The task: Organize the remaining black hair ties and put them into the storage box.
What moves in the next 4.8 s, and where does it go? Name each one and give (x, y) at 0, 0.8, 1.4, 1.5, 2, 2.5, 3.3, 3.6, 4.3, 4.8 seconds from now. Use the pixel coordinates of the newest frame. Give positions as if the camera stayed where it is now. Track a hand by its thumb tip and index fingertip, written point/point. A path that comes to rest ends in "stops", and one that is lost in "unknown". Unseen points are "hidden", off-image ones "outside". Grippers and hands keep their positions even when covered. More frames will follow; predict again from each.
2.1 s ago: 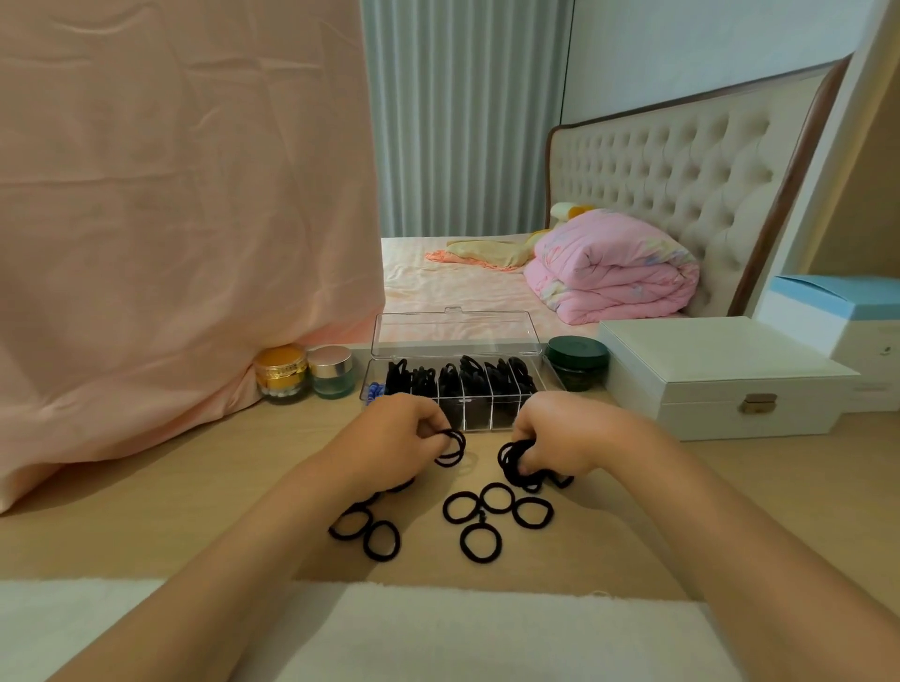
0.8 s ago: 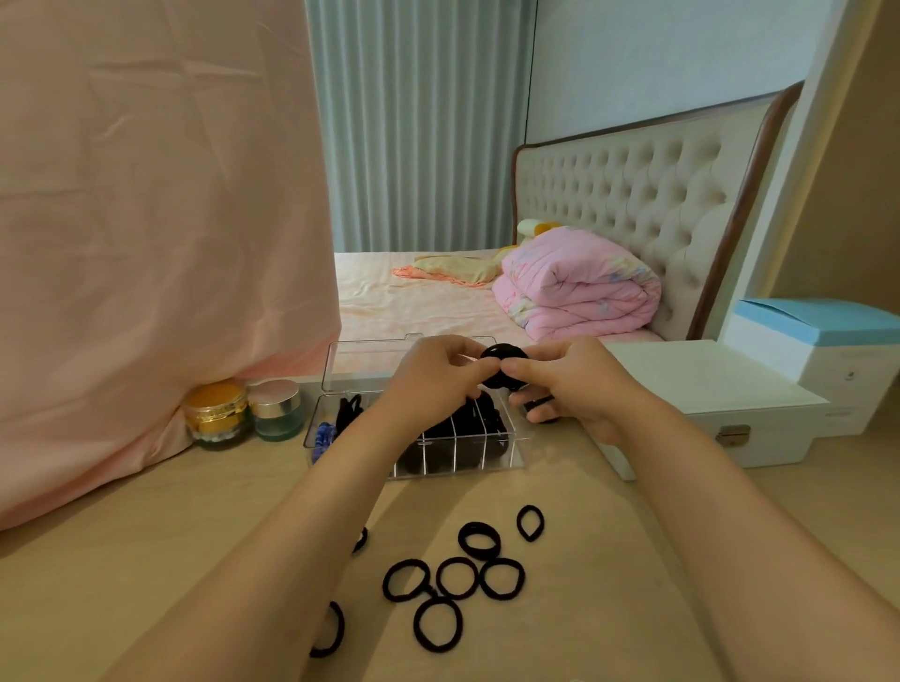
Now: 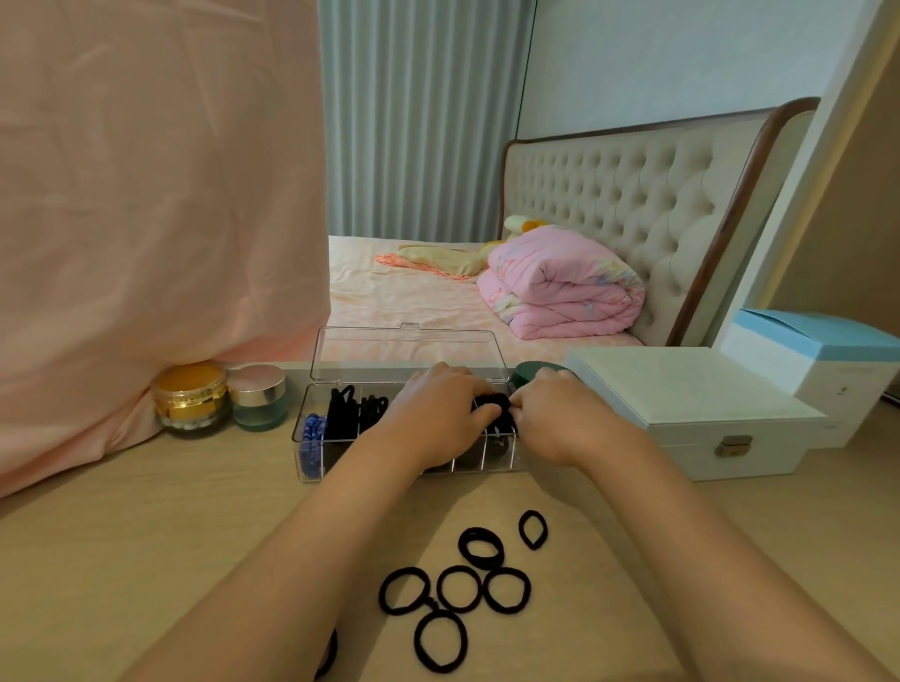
black hair tie: (404, 591) (404, 591) (404, 591) (404, 591) (411, 550) (427, 555) (453, 584) (423, 528) hidden hidden
black hair tie: (440, 641) (440, 641) (440, 641) (440, 641) (412, 552) (427, 556) (453, 585) (423, 530) hidden hidden
black hair tie: (458, 588) (458, 588) (458, 588) (458, 588) (458, 588) (458, 588) (458, 588) (440, 545) hidden hidden
black hair tie: (506, 591) (506, 591) (506, 591) (506, 591) (506, 591) (506, 591) (506, 591) (523, 592) (467, 580) (362, 552)
thick black hair tie: (481, 548) (481, 548) (481, 548) (481, 548) (481, 548) (484, 555) (515, 525) (514, 581) (467, 577) (360, 554)
black hair tie: (533, 529) (533, 529) (533, 529) (533, 529) (506, 522) (476, 512) (511, 498) (489, 577) (459, 572) (359, 549)
black hair tie: (340, 543) (340, 543) (340, 543) hidden hidden hidden hidden hidden (314, 538) (290, 509)
left hand: (498, 399)/(501, 390) (503, 407)/(519, 401) (474, 519)/(475, 510) (459, 595)/(448, 544) (420, 539)/(422, 528) (444, 539)/(444, 539) (469, 564)/(476, 553) (431, 514)/(436, 522) (319, 523)/(337, 517) (287, 496)/(301, 498)
right hand: (516, 414)/(509, 410) (543, 392)/(509, 391) (533, 472)/(493, 481) (540, 497)/(494, 492) (514, 501)/(497, 505) (467, 525)/(461, 523) (506, 495)/(494, 503) (522, 576)/(501, 561) (464, 561)/(434, 560) (372, 532)/(336, 539)

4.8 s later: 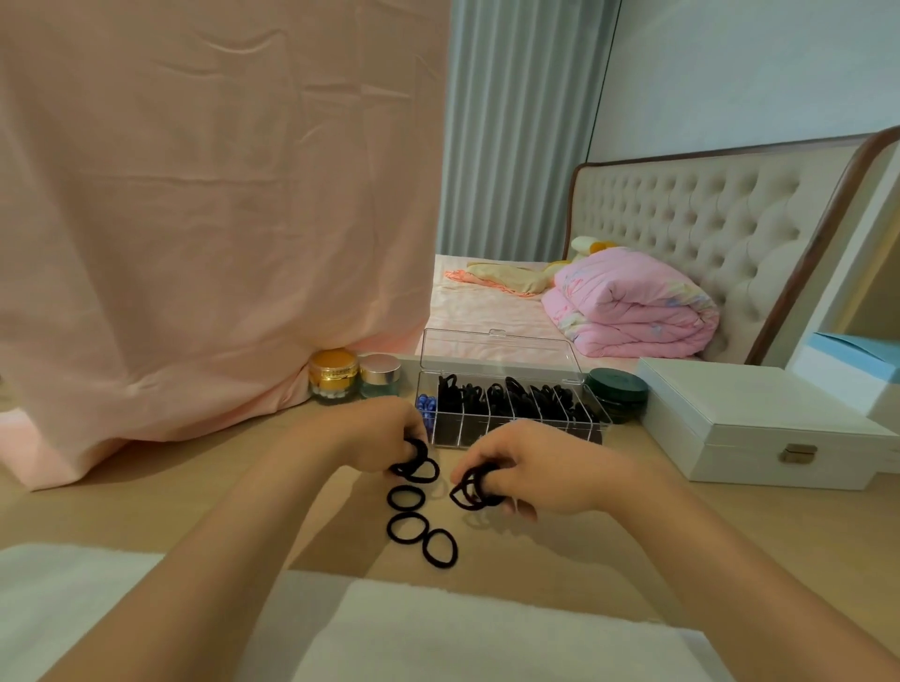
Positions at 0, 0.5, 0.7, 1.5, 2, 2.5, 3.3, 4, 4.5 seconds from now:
black hair tie: (440, 548) (458, 537) (481, 476) hidden hidden hidden hidden hidden hidden
bundle of black hair ties: hidden hidden hidden (488, 440) (482, 448) (477, 442) (509, 446) (488, 445) (488, 454)
left hand: (415, 446)/(424, 450) (407, 469)/(412, 468) (406, 468)/(412, 469) (480, 442)/(488, 440) (483, 456)/(494, 450) (488, 440)/(494, 434) (468, 414)/(475, 422) (494, 447)/(484, 442) (486, 448)/(479, 445)
right hand: (482, 475)/(455, 478) (455, 518)/(449, 520) (480, 468)/(455, 469) (488, 440)/(485, 421) (486, 454)/(488, 452) (485, 439)/(486, 438) (514, 448)/(510, 444) (494, 443)/(489, 437) (476, 448)/(470, 456)

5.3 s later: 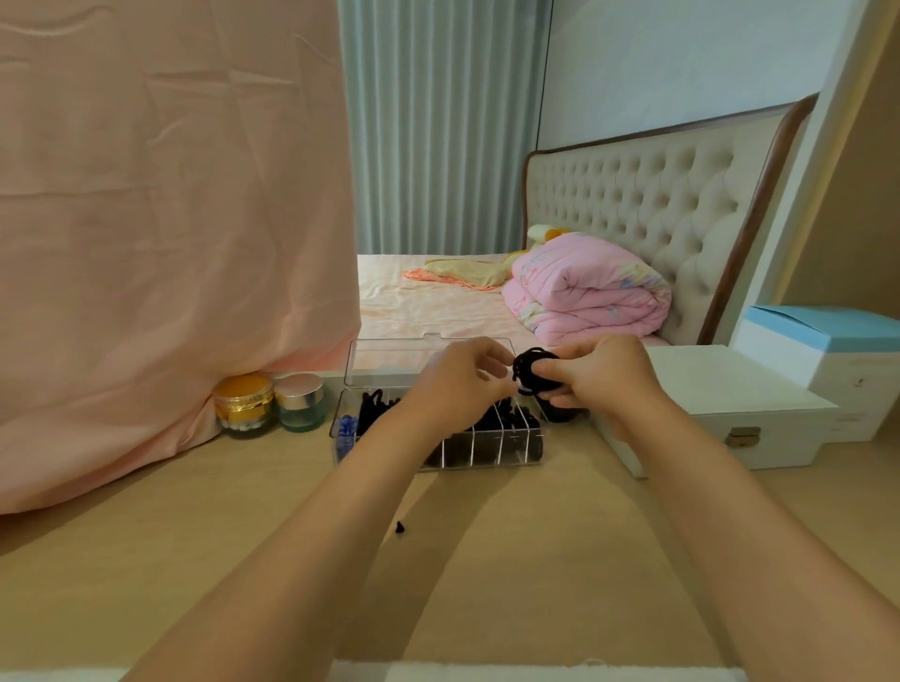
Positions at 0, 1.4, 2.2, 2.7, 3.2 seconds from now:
bundle of black hair ties: (534, 371) (523, 413) (515, 415) (499, 415) hidden
left hand: (516, 377)/(514, 364) (534, 417)/(536, 388) (524, 434)/(519, 379) (504, 431)/(508, 369) (431, 434)/(410, 378)
right hand: (533, 369)/(540, 364) (551, 411)/(533, 428) (530, 428)/(519, 386) (498, 435)/(503, 371) (490, 456)/(493, 375)

